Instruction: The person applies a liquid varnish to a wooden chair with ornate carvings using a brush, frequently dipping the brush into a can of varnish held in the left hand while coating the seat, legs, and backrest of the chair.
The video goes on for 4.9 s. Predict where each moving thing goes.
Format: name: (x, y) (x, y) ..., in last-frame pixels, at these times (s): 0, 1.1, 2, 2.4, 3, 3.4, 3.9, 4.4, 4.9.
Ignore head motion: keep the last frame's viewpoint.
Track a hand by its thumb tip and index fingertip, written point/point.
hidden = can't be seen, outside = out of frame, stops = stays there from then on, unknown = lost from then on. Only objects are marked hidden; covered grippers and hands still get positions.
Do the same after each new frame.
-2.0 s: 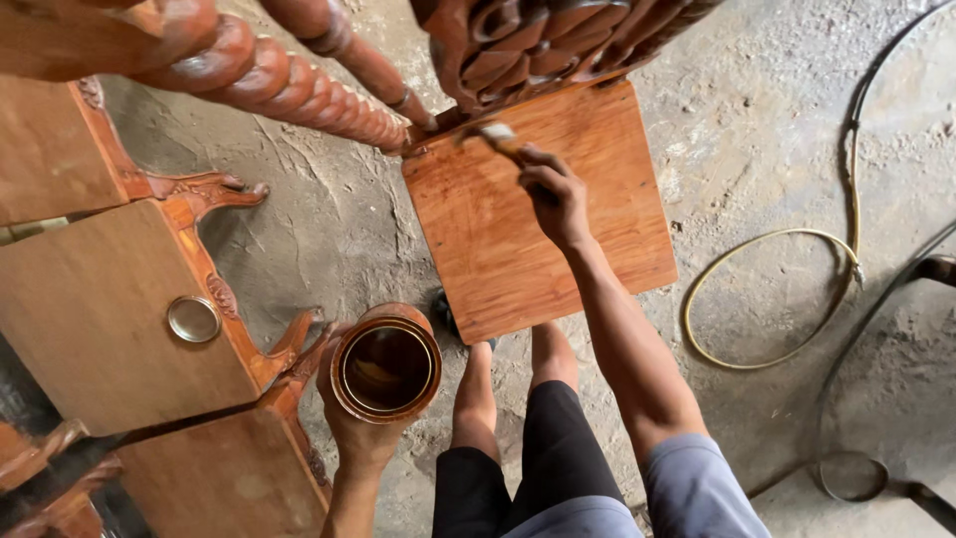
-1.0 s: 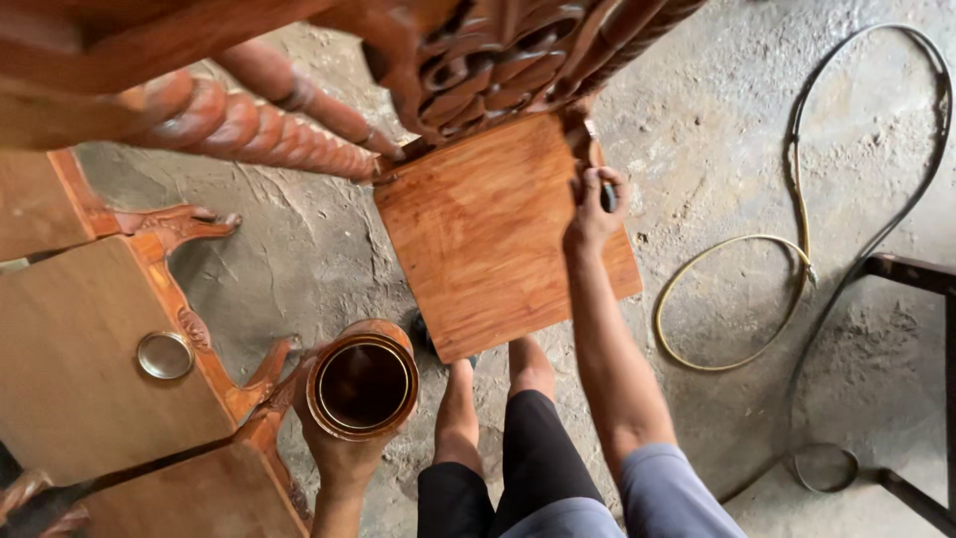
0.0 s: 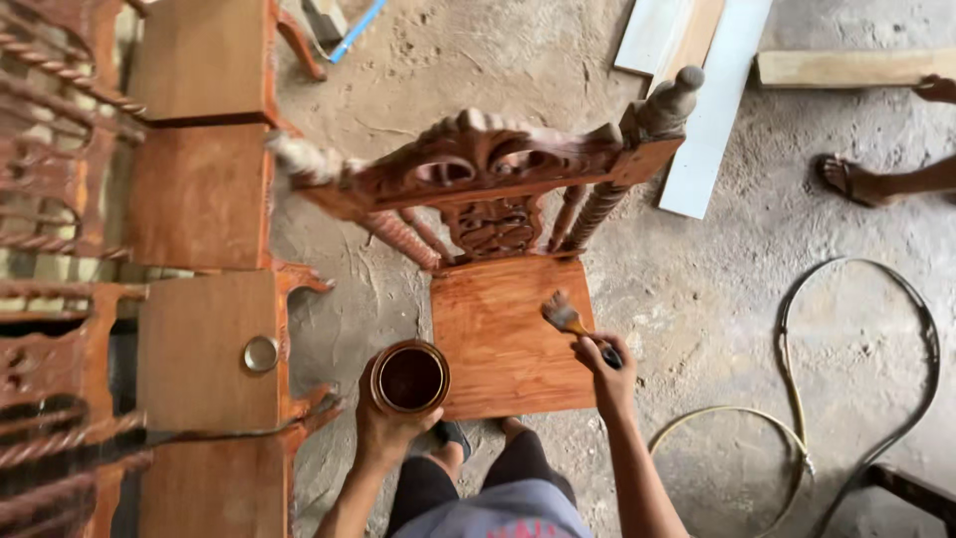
paint brush with orange and black handle: (578, 329) (393, 442) (378, 427) (374, 430) (345, 419) (410, 417) (547, 379) (622, 237) (616, 218)
open can of varnish: (409, 378) (380, 403) (338, 436) (338, 435) (335, 427) (364, 404) (406, 370) (436, 374) (421, 378)
left hand: (439, 408)/(389, 355) (410, 429)/(333, 378) (383, 453)/(286, 413) (382, 456)/(288, 410) (363, 436)/(293, 401) (388, 418)/(322, 374) (432, 415)/(372, 329) (474, 417)/(403, 335) (464, 414)/(408, 346)
right hand: (587, 345)/(587, 340) (435, 478)/(413, 475) (404, 447)/(377, 445) (399, 458)/(372, 451) (342, 402)/(353, 392) (415, 402)/(429, 393) (573, 394)/(573, 377) (650, 248)/(648, 244) (647, 226)/(641, 224)

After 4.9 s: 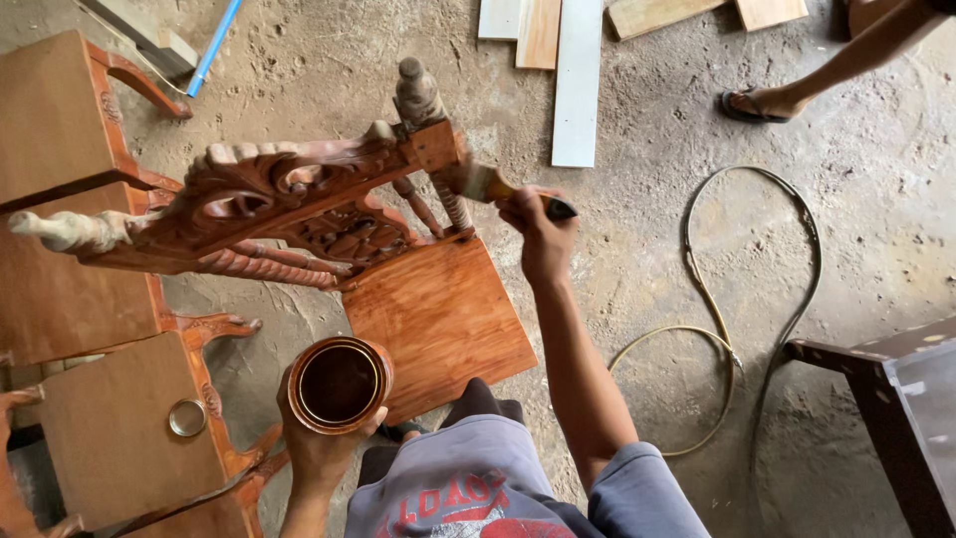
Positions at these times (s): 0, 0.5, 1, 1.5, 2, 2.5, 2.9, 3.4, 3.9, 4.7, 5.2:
paint brush with orange and black handle: (503, 191) (482, 237) (476, 222) (503, 227) (472, 257) (483, 240) (483, 238) (475, 240) (479, 242) stops
open can of varnish: (339, 384) (339, 383) (339, 379) (335, 387) (348, 374) (362, 366) (368, 354) (359, 354) (373, 350) stops
left hand: (385, 407)/(322, 358) (385, 407)/(317, 355) (383, 403)/(315, 354) (378, 410)/(305, 361) (391, 399)/(345, 352) (396, 393)/(355, 346) (396, 383)/(357, 331) (384, 386)/(355, 331) (394, 387)/(368, 328) (398, 379)/(373, 326) (398, 380)/(354, 319)
right hand: (531, 194)/(529, 192) (483, 243)/(488, 243) (490, 232)/(493, 233) (505, 238)/(507, 241) (479, 259)/(482, 262) (488, 259)/(493, 259) (491, 258)/(501, 257) (489, 249)/(493, 250) (492, 248)/(494, 252) (510, 248)/(512, 249) (494, 253)/(500, 252)

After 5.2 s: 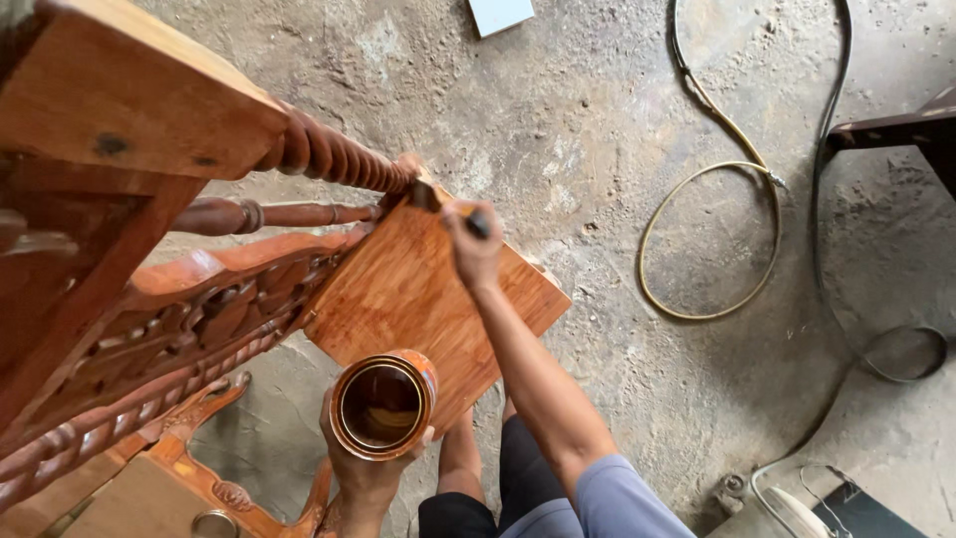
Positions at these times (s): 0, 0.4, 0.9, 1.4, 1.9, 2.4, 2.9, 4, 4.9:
paint brush with orange and black handle: (445, 208) (434, 218) (418, 176) (446, 161) (445, 172) (456, 180) (438, 172) (440, 153) (445, 145)
open can of varnish: (384, 403) (377, 413) (359, 431) (353, 441) (361, 453) (355, 463) (354, 466) (365, 479) (368, 470)
left hand: (431, 435)/(336, 385) (426, 441)/(327, 393) (411, 449)/(311, 413) (396, 457)/(308, 426) (406, 477)/(312, 436) (401, 474)/(323, 438) (400, 475)/(312, 446) (415, 485)/(317, 459) (416, 482)/(313, 453)
right hand: (468, 208)/(473, 202) (438, 224)/(444, 219) (426, 226)/(411, 216) (449, 212)/(439, 208) (431, 209)/(429, 200) (452, 216)/(447, 207) (428, 203)/(418, 198) (425, 211)/(413, 187) (440, 194)/(415, 179)

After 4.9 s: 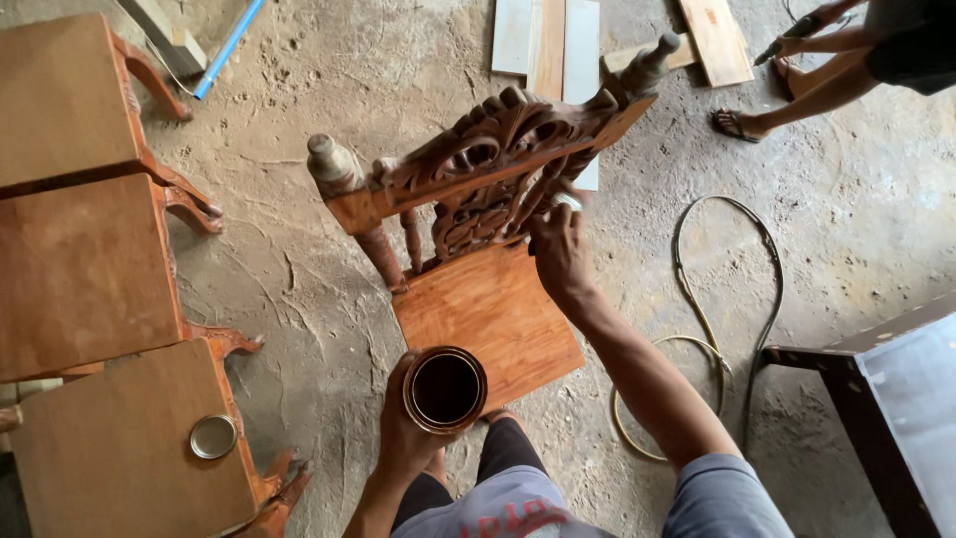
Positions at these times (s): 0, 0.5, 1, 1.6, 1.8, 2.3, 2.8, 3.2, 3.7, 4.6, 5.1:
paint brush with orange and black handle: (562, 211) (586, 186) (565, 207) (569, 202) (570, 191) (571, 191) (569, 198) (570, 205) (558, 216) (556, 204) (539, 205)
open can of varnish: (445, 389) (439, 389) (447, 389) (449, 386) (444, 388) (443, 381) (455, 389) (480, 368) (487, 386) (488, 393) (496, 396)
left hand: (474, 417)/(414, 356) (468, 421)/(408, 359) (477, 418)/(423, 355) (477, 415)/(424, 356) (472, 419)/(422, 355) (470, 414)/(414, 349) (484, 417)/(426, 354) (519, 390)/(447, 340) (529, 401)/(475, 366) (531, 398)/(483, 369) (544, 406)/(489, 369)
right hand: (543, 240)/(533, 224) (571, 224)/(560, 208) (557, 241)/(556, 245) (560, 201)/(559, 199) (554, 201)/(554, 193) (534, 225)/(525, 203) (531, 228)/(524, 227) (549, 243)/(542, 234) (545, 242)/(538, 203) (546, 242)/(544, 238) (532, 234)/(527, 230)

